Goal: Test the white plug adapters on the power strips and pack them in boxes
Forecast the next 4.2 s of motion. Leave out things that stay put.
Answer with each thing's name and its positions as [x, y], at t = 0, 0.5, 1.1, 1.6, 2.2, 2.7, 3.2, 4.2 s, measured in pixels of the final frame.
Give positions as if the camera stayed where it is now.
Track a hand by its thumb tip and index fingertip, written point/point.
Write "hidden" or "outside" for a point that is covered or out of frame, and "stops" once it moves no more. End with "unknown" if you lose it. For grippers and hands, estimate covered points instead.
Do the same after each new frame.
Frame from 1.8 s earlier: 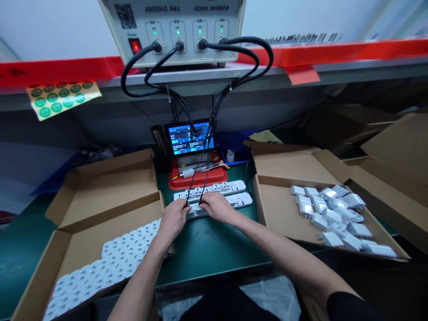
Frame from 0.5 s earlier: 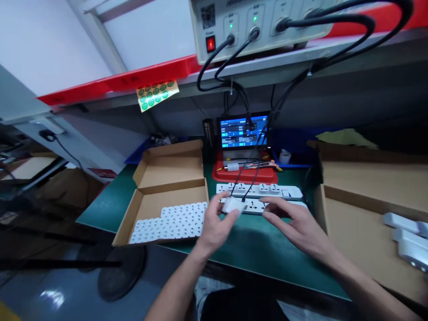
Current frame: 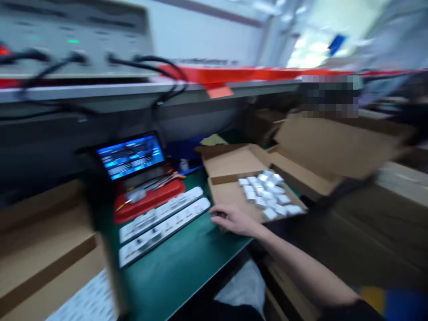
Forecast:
black test cable: [144, 205] [144, 205] [144, 205] [144, 205] [144, 205] [144, 205] [142, 199] [168, 186]
black test cable: [161, 199] [161, 199] [161, 199] [161, 199] [161, 199] [161, 199] [161, 193] [186, 181]
white plug adapter: hidden hidden [275, 182] [215, 215] [176, 222] [182, 218] stops
white plug adapter: hidden hidden [284, 166] [265, 186] [194, 211] stops
right hand: [216, 217]/[212, 214] [283, 175]/[282, 168] [283, 181]/[281, 180] [259, 189]/[256, 181] [198, 212]/[192, 211] [197, 213]/[192, 212] [159, 236]/[159, 229] [194, 207]/[196, 208]

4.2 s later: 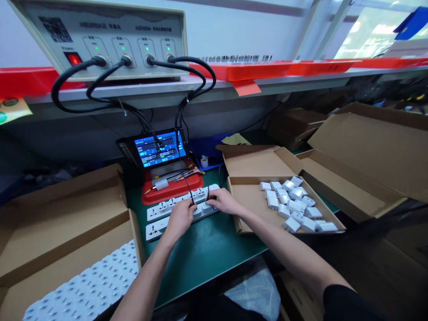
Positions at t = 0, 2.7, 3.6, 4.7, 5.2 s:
white plug adapter: hidden hidden [273, 211] [162, 226] [165, 227]
white plug adapter: hidden hidden [289, 183] [170, 222] [172, 222]
right hand: [208, 202]/[209, 203] [295, 181]/[288, 182] [294, 187]/[288, 187] [179, 227]/[173, 221] [177, 222]/[174, 219]

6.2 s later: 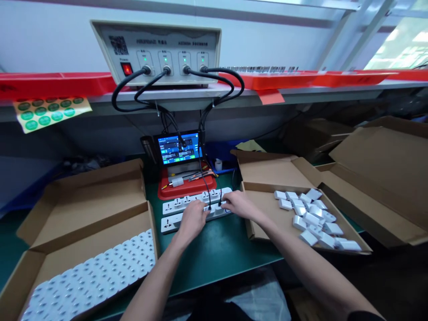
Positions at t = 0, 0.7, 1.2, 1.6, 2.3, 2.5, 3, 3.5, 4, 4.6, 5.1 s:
black test cable: [205, 181] [175, 186] [179, 187] stops
black test cable: [218, 183] [198, 185] stops
white plug adapter: [211, 211] hidden hidden hidden [211, 210] [192, 220] hidden hidden hidden [141, 227] [141, 227]
white plug adapter: [220, 209] hidden hidden [212, 209] [219, 213] [200, 219] hidden hidden hidden [147, 225] [147, 225]
white plug adapter: hidden hidden hidden hidden hidden hidden hidden hidden [318, 222] [233, 222] [208, 209]
white plug adapter: hidden hidden hidden hidden hidden hidden hidden hidden [348, 208] [254, 201] [217, 207]
left hand: [207, 211]/[208, 209] [175, 213]/[174, 218] [176, 215]/[176, 221] [180, 213]/[177, 212] [204, 207]/[206, 199] [193, 222]/[186, 206] unknown
right hand: [223, 205]/[226, 206] [192, 213]/[192, 214] [189, 215]/[189, 215] [210, 211]/[207, 204] [216, 214]/[213, 204] [200, 219]/[198, 211] [239, 224]/[235, 220] [311, 214]/[305, 207] [341, 206]/[335, 199] [255, 202]/[250, 194] [222, 209]/[218, 206]

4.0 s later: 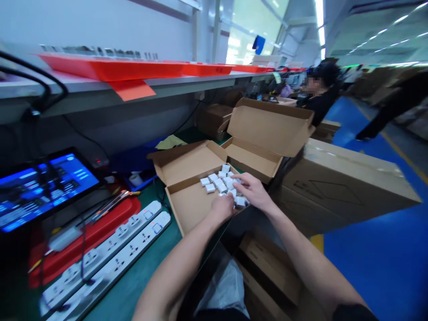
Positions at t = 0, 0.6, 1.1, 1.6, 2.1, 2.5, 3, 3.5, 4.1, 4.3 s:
black test cable: [42, 267] [42, 267] [42, 267] [42, 267] [50, 261] [68, 243] [97, 229] [100, 226] stops
black test cable: [84, 245] [84, 245] [84, 245] [84, 245] [89, 235] [124, 214] [128, 209] [127, 212] [122, 216] [123, 216]
white plug adapter: [231, 198] [145, 270] [119, 264] [125, 259] [124, 262] stops
white plug adapter: [237, 183] [169, 220] [138, 245] [137, 246] [138, 247] stops
left hand: [236, 210]/[232, 199] [144, 272]/[151, 251] [120, 268]/[123, 254] [127, 267]/[130, 254] outside [93, 279]/[101, 281] [120, 254]/[125, 258] stops
right hand: [233, 183]/[230, 178] [171, 220]/[165, 212] [146, 244]/[141, 243] [140, 251]/[133, 247] [81, 292]/[87, 287] [139, 238]/[142, 239] [141, 240]/[142, 241] [134, 242]/[143, 239] [123, 250]/[132, 249] [124, 251]/[132, 250]

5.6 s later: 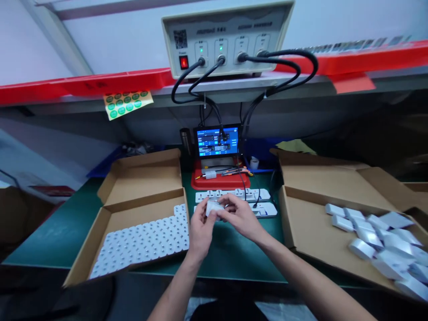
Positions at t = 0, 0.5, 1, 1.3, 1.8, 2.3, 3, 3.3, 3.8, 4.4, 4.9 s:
black test cable: [243, 180] [243, 180] [243, 180] [243, 180] [243, 180] [243, 180] [243, 180] [243, 180] [240, 172] [211, 176] [214, 178]
black test cable: [258, 185] [258, 185] [258, 185] [258, 185] [258, 185] [258, 185] [258, 185] [258, 185] [258, 180] [230, 176] [230, 177]
white plug adapter: hidden hidden hidden [349, 215] [326, 219] [204, 203] [210, 208] [211, 208] [209, 212] stops
white plug adapter: hidden hidden hidden [356, 219] [357, 214] [230, 210] [218, 208] [220, 211] stops
right hand: [216, 211]/[217, 203] [248, 225]/[245, 221] [372, 216]/[375, 215] [356, 227]/[357, 217] [355, 217]/[352, 209] [236, 216]/[230, 210] [224, 210]/[218, 207] [241, 203]/[241, 203] [255, 200]/[256, 202] [221, 205]/[221, 206] [222, 206]/[222, 207]

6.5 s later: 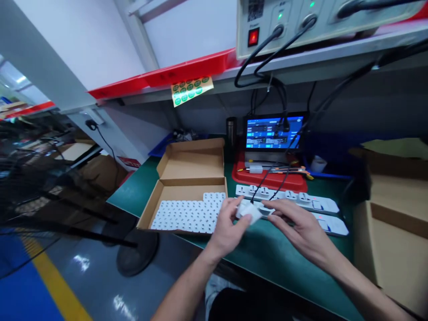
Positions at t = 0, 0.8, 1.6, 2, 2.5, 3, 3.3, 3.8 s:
black test cable: [263, 179] [263, 179] [263, 179] [263, 179] [263, 179] [263, 179] [263, 179] [265, 170]
black test cable: [282, 183] [282, 183] [282, 183] [282, 183] [282, 183] [282, 183] [282, 183] [284, 174]
white plug adapter: outside outside outside outside outside [284, 205] [291, 208] hidden
white plug adapter: outside outside outside outside outside [316, 210] [311, 211] hidden
right hand: [274, 217]/[265, 204] [322, 239]/[312, 228] outside outside outside [328, 217]/[317, 208] [322, 217]/[313, 214] [271, 205]/[272, 199]

